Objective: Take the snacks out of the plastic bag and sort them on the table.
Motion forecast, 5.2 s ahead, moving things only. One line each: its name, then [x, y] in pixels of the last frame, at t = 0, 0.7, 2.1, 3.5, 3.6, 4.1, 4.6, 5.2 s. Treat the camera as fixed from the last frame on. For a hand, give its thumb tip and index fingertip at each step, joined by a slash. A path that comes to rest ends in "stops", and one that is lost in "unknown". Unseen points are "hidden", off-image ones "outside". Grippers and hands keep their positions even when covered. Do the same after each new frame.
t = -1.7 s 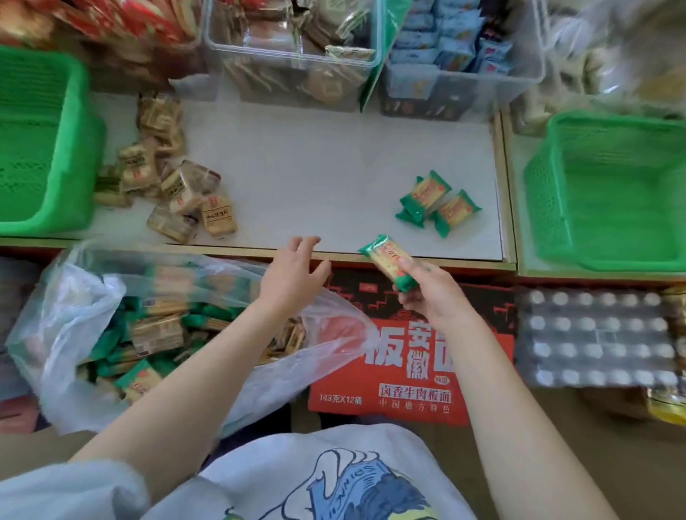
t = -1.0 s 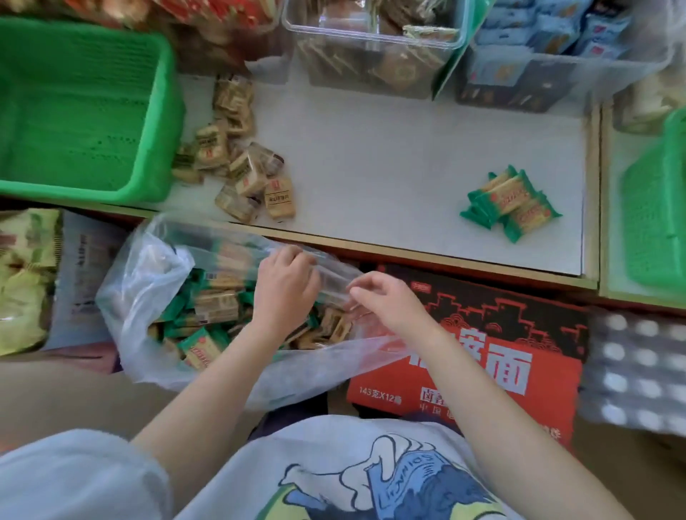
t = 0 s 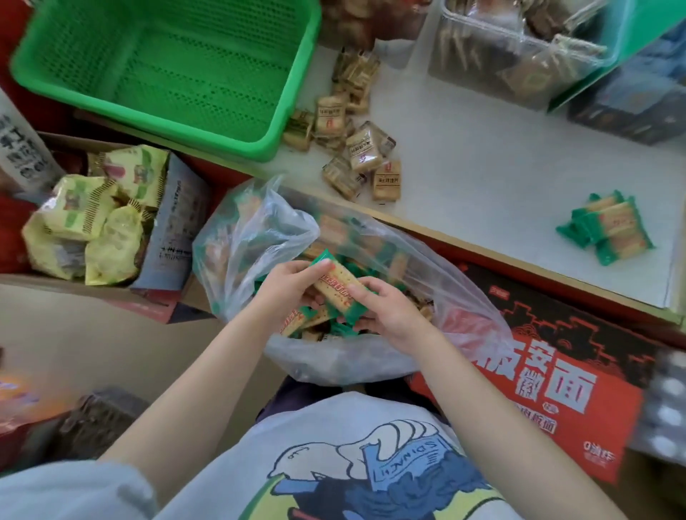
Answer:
green-edged cracker packet: [338, 287] [636, 221] [624, 209] stops
brown biscuit packet: [311, 275] [311, 275] [338, 281] [419, 159] stops
left hand: [332, 263]/[333, 275] [480, 271]/[476, 237] [327, 296]/[322, 271] [388, 259]/[371, 205] [383, 267]/[371, 204] [393, 261]/[417, 224] [400, 261]/[406, 221] [401, 245]/[407, 220]
right hand: [348, 286]/[343, 290] [616, 241]/[605, 236] [364, 265]/[354, 280] [375, 303]/[371, 305] [378, 298]/[376, 299] [449, 230]/[437, 231] [511, 259]/[490, 265] [405, 274]/[421, 271]

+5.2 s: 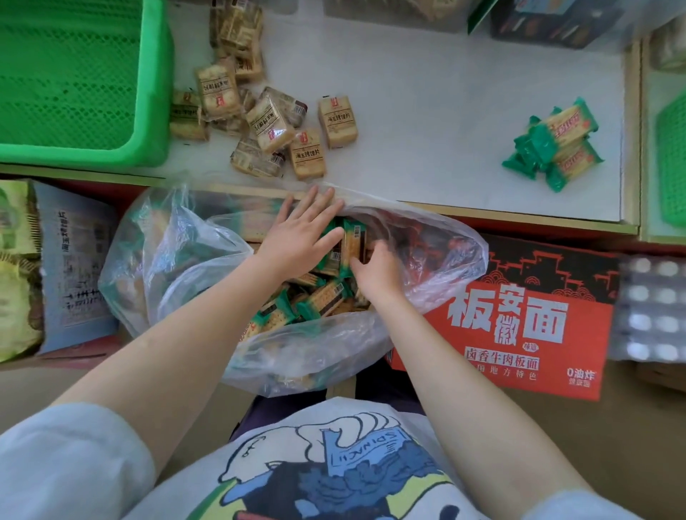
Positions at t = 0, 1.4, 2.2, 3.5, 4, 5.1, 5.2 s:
clear plastic bag: [287, 284] [291, 286] [301, 282] [291, 284] stops
green-edged cracker packet: [350, 247] [487, 153] stops
green-edged cracker packet: hidden hidden [312, 245] [541, 201] [546, 195] stops
green-edged cracker packet: hidden hidden hidden hidden hidden [299, 271] [325, 251]
left hand: [339, 226]/[340, 195] [400, 222]/[383, 192] [291, 226]/[289, 200] [510, 171]/[484, 154] [444, 191]/[450, 184] [280, 285]/[271, 274] [315, 271]/[308, 271]
right hand: [354, 254]/[371, 245] [500, 192]/[504, 190] [315, 236]/[329, 244] [566, 205]/[569, 195] [520, 208]/[517, 212] [299, 266]/[306, 260] [330, 252]/[330, 251]

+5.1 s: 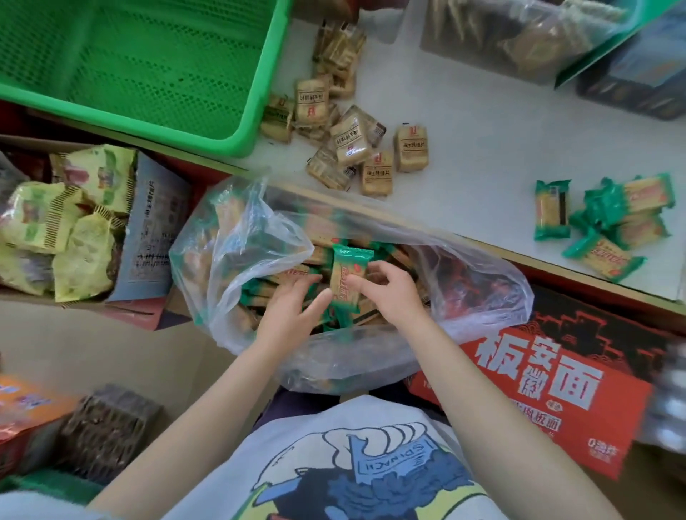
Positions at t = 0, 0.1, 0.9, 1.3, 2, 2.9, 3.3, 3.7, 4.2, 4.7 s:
green-edged cracker packet: [347, 279] [378, 266] [610, 250] [602, 235] [598, 239] stops
green-edged cracker packet: hidden hidden hidden hidden [308, 318] [397, 264] [527, 265] [653, 216] [649, 256] [649, 256]
green-edged cracker packet: hidden hidden hidden hidden hidden hidden [291, 320] [291, 320] [291, 320] [277, 321]
left hand: [330, 288]/[322, 276] [367, 283]/[359, 281] [547, 267]/[532, 258] [546, 268]/[534, 255] [289, 316]/[275, 291] [380, 238]/[392, 260] [551, 252]/[536, 228] [530, 265]/[522, 257] [422, 282]/[413, 272] [273, 324]/[258, 308]
right hand: [350, 274]/[357, 270] [383, 268]/[383, 267] [639, 258]/[638, 255] [633, 235]/[643, 245] [330, 304]/[335, 302] [416, 277]/[418, 261] [569, 278]/[559, 282] [669, 238]/[647, 240] [497, 290]/[482, 294] [290, 317]/[295, 316]

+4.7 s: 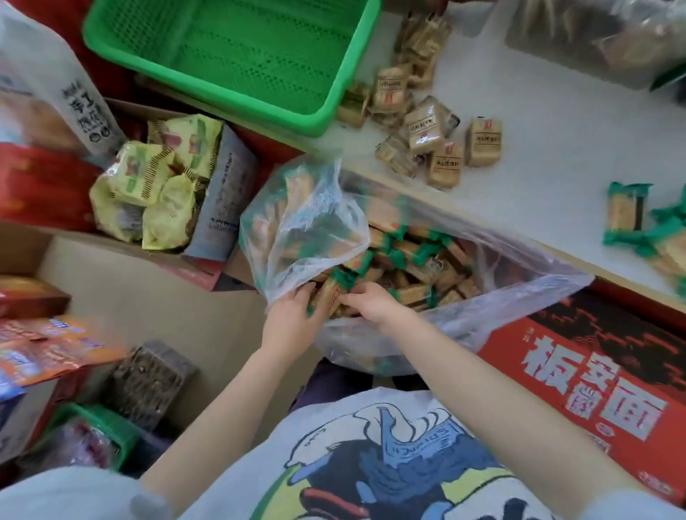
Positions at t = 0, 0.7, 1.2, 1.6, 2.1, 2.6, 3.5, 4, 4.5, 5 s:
green-edged cracker packet: [327, 297] [414, 275] [663, 269] outside stops
green-edged cracker packet: hidden hidden hidden hidden [420, 299] [409, 297] [503, 286] [677, 302] outside outside
left hand: [325, 297]/[311, 282] [401, 265]/[391, 259] [574, 254]/[556, 236] [563, 271]/[547, 247] [381, 308]/[369, 324] [380, 315]/[367, 336] [506, 269]/[503, 267] outside [599, 269]/[574, 250] [435, 287]/[423, 273]
right hand: [339, 294]/[342, 295] [425, 292]/[422, 282] outside/[673, 295] outside [430, 290]/[435, 291] [423, 305]/[431, 306] [518, 314]/[515, 303] outside outside [529, 263]/[516, 268]

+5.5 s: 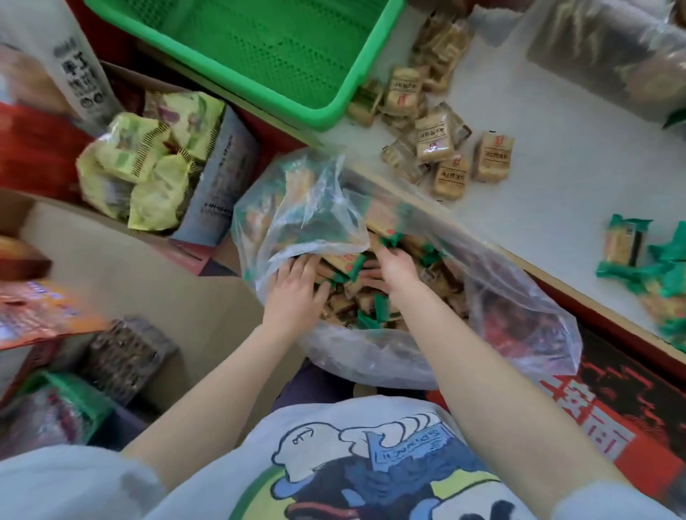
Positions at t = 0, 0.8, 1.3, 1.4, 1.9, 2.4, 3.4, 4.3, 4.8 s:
green-edged cracker packet: [343, 261] [513, 295] outside outside outside outside stops
green-edged cracker packet: hidden hidden hidden hidden hidden hidden hidden [367, 213] [406, 252]
left hand: [325, 279]/[313, 251] [512, 277]/[507, 277] [563, 312]/[553, 273] [564, 312]/[556, 272] [561, 310]/[554, 273] [524, 289]/[520, 257] [347, 256]/[366, 225] [305, 208]/[288, 180] [408, 221]/[400, 223]
right hand: [371, 244]/[380, 252] [503, 322]/[495, 309] outside outside outside [589, 296]/[587, 289] [398, 204]/[400, 164] [383, 229]/[386, 204] [429, 246]/[423, 244]

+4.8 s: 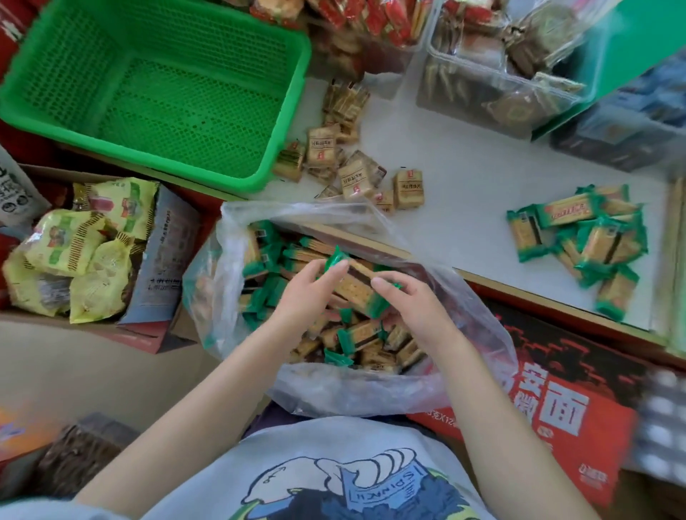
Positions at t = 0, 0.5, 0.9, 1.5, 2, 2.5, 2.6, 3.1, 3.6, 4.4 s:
green-edged cracker packet: [354, 287] [533, 297] [571, 284] stops
green-edged cracker packet: [298, 300] [298, 300] [298, 300] [298, 300] [295, 299] [327, 316] [360, 318] [610, 317] [576, 287] hidden
left hand: [348, 260]/[343, 262] [544, 280]/[531, 255] [513, 296]/[491, 278] [332, 321]/[320, 327] [260, 355]/[252, 337] [298, 317]/[291, 315] [349, 309]/[338, 305] [575, 293]/[573, 296] [539, 314]/[528, 290] [299, 385]/[296, 389]
right hand: [371, 278]/[366, 277] [552, 302]/[548, 300] [590, 294]/[599, 285] [393, 295]/[393, 298] [297, 312]/[321, 288] [342, 312]/[343, 306] [376, 304]/[373, 303] [636, 317]/[632, 320] [633, 311]/[626, 300] [333, 349]/[336, 351]

